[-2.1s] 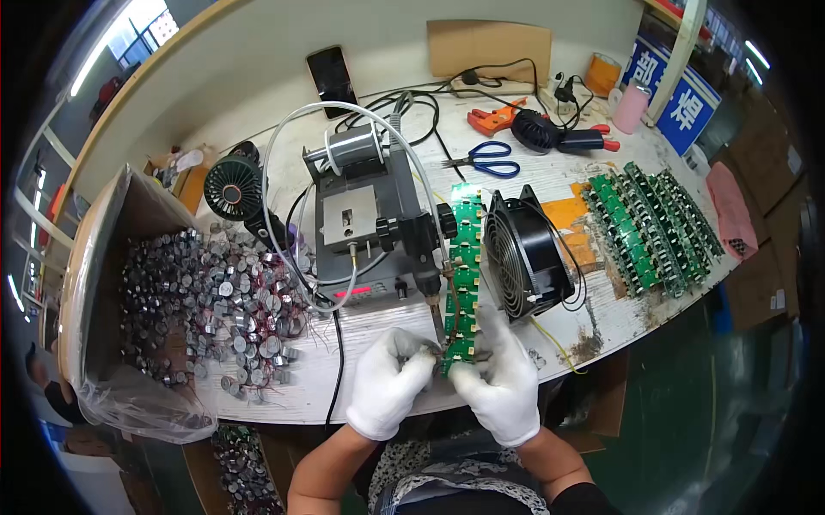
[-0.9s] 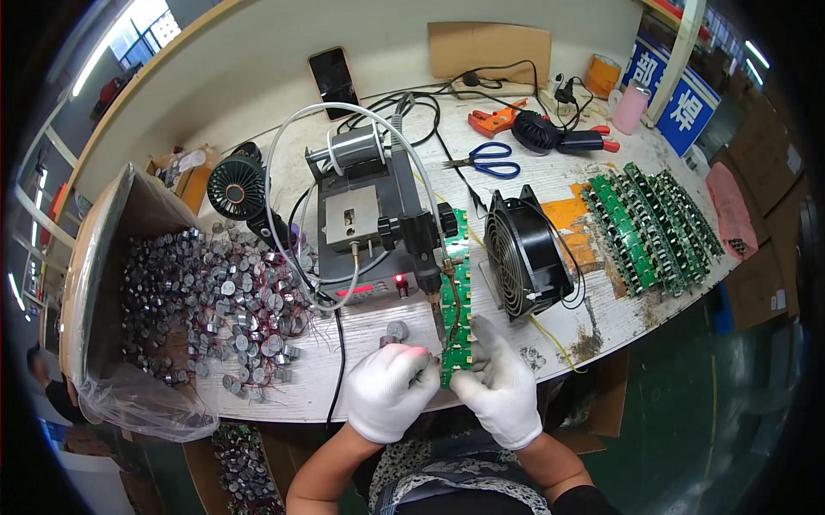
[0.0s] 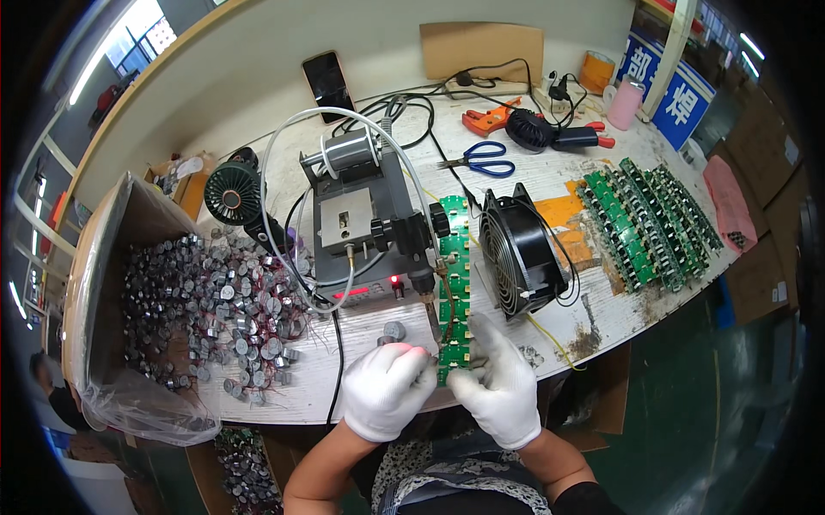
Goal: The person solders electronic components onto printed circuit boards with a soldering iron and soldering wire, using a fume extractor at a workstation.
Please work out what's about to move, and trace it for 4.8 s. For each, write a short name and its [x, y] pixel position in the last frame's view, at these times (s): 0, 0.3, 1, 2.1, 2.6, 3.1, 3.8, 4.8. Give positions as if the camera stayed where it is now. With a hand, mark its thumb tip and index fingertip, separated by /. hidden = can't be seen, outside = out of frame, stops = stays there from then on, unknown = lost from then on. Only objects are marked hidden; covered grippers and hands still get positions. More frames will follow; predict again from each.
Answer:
long green circuit board strip: [454, 291] [457, 286] [448, 299] [450, 298] [446, 301] [454, 313] [461, 325] [450, 334]
small silver motor with wires: [384, 341] [382, 341] hidden hidden hidden hidden [395, 353] [395, 353]
left hand: [426, 362]/[423, 363] [424, 360]/[420, 363] [423, 361]/[424, 367] [427, 359]/[420, 358] [423, 359]/[426, 365] [425, 372]/[428, 370] [341, 361]/[330, 343] [347, 377]/[343, 366]
right hand: [458, 376]/[472, 315] [449, 376]/[472, 316] [451, 376]/[463, 321] [453, 376]/[469, 320] [453, 376]/[468, 317] [464, 377]/[473, 320] [475, 385]/[480, 329] [467, 411]/[460, 400]

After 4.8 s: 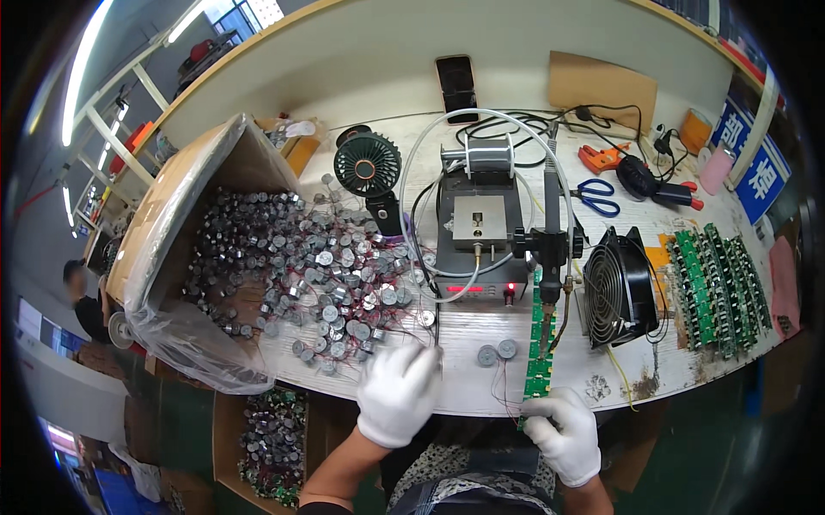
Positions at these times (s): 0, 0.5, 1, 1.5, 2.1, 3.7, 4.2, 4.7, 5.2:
long green circuit board strip: [539, 348] [534, 349] [530, 352] [544, 352] [542, 348] [556, 309] [546, 317] stops
left hand: [430, 367]/[433, 354] [482, 439]/[501, 424] [487, 405]/[498, 392] [497, 400]/[496, 389] [504, 395]/[503, 386] [517, 365]/[515, 360] [511, 367]/[505, 366] stops
right hand: [533, 424]/[529, 412] [516, 418]/[515, 407] [519, 414]/[522, 407] [532, 411]/[540, 383] [526, 413]/[530, 387] [526, 382]/[549, 354] [524, 387]/[546, 358] stops

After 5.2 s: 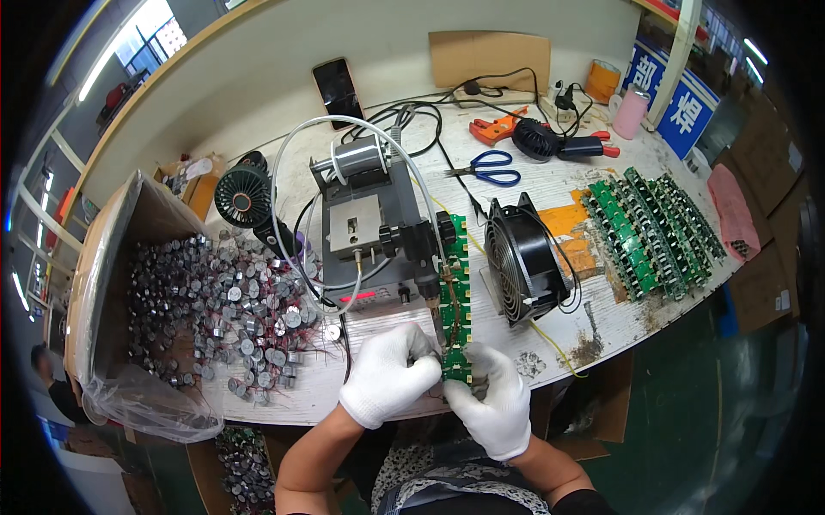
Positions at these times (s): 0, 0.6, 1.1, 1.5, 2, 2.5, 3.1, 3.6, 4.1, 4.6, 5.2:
long green circuit board strip: [455, 304] [453, 311] [453, 332] [455, 333] [458, 336] [456, 336] [454, 337] [454, 339] [462, 336] [453, 341] [452, 342]
small silver motor with wires: hidden hidden hidden hidden hidden hidden [335, 372] [355, 390] [415, 403] [404, 387] [392, 369]
left hand: [432, 361]/[422, 363] [430, 364]/[423, 367] [429, 376]/[424, 377] [434, 366]/[431, 369] [404, 379]/[406, 371] [341, 338]/[334, 328] [338, 374]/[330, 364] [375, 396]/[342, 379] [428, 410]/[404, 395] [386, 381]/[385, 365] [440, 404]/[442, 390]

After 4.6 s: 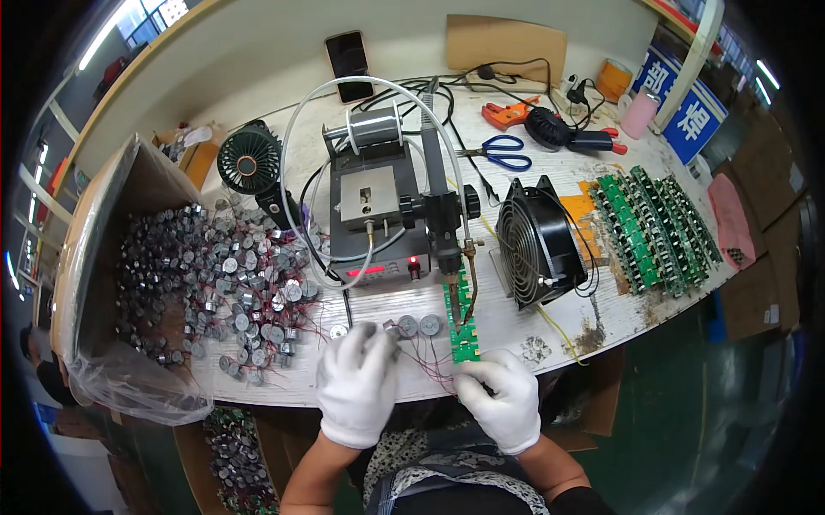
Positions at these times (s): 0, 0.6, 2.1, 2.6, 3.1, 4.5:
long green circuit board strip: [462, 322] [460, 323] [466, 326] [465, 319] [465, 313] [465, 299]
small silver motor with wires: [409, 369] [397, 349] hidden hidden hidden hidden
left hand: [389, 362]/[390, 345] [445, 387]/[448, 372] [440, 357]/[433, 356] [443, 351]/[438, 349] [443, 346]/[437, 348] [441, 339]/[437, 338]
right hand: [460, 381]/[461, 369] [464, 382]/[463, 369] [467, 385]/[479, 351] [461, 387]/[476, 351] [461, 379]/[477, 343] [460, 370]/[475, 337]

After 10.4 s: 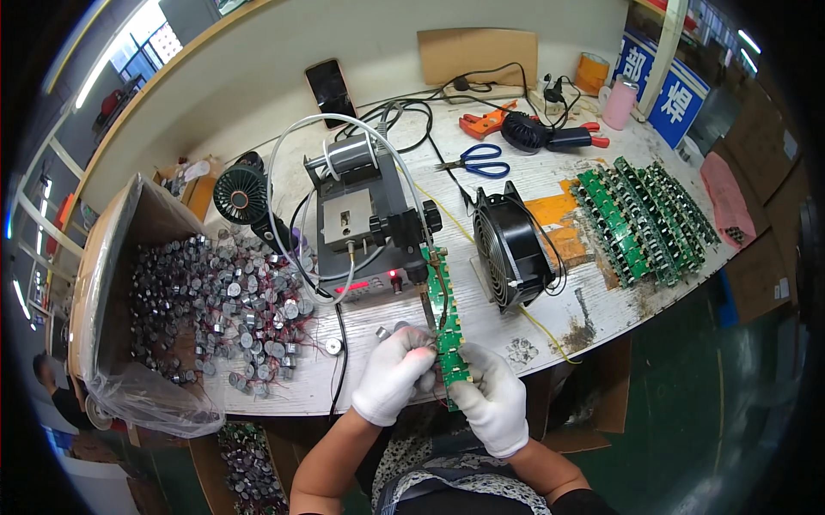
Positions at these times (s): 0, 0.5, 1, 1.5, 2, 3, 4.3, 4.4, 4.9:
long green circuit board strip: [446, 328] [452, 338] [458, 339] [453, 349] [444, 354] [441, 356] [451, 349] [454, 353] [450, 347]
small silver motor with wires: [402, 327] [413, 335] stops
small silver motor with wires: hidden hidden hidden hidden [322, 377] [394, 353] [380, 355] stops
left hand: [429, 350]/[432, 353] [439, 367]/[439, 367] [423, 378]/[424, 371] [350, 360]/[338, 337] [326, 365]/[311, 357] [387, 375]/[387, 363] [431, 374]/[424, 369] [431, 372]/[424, 367] [428, 363]/[426, 367]
right hand: [452, 382]/[462, 351] [455, 370]/[467, 324] [460, 364]/[470, 323] [469, 379]/[462, 368] [453, 392]/[452, 378] [448, 384]/[447, 376] [454, 386]/[454, 364] [453, 388]/[458, 366] [447, 383]/[456, 363]

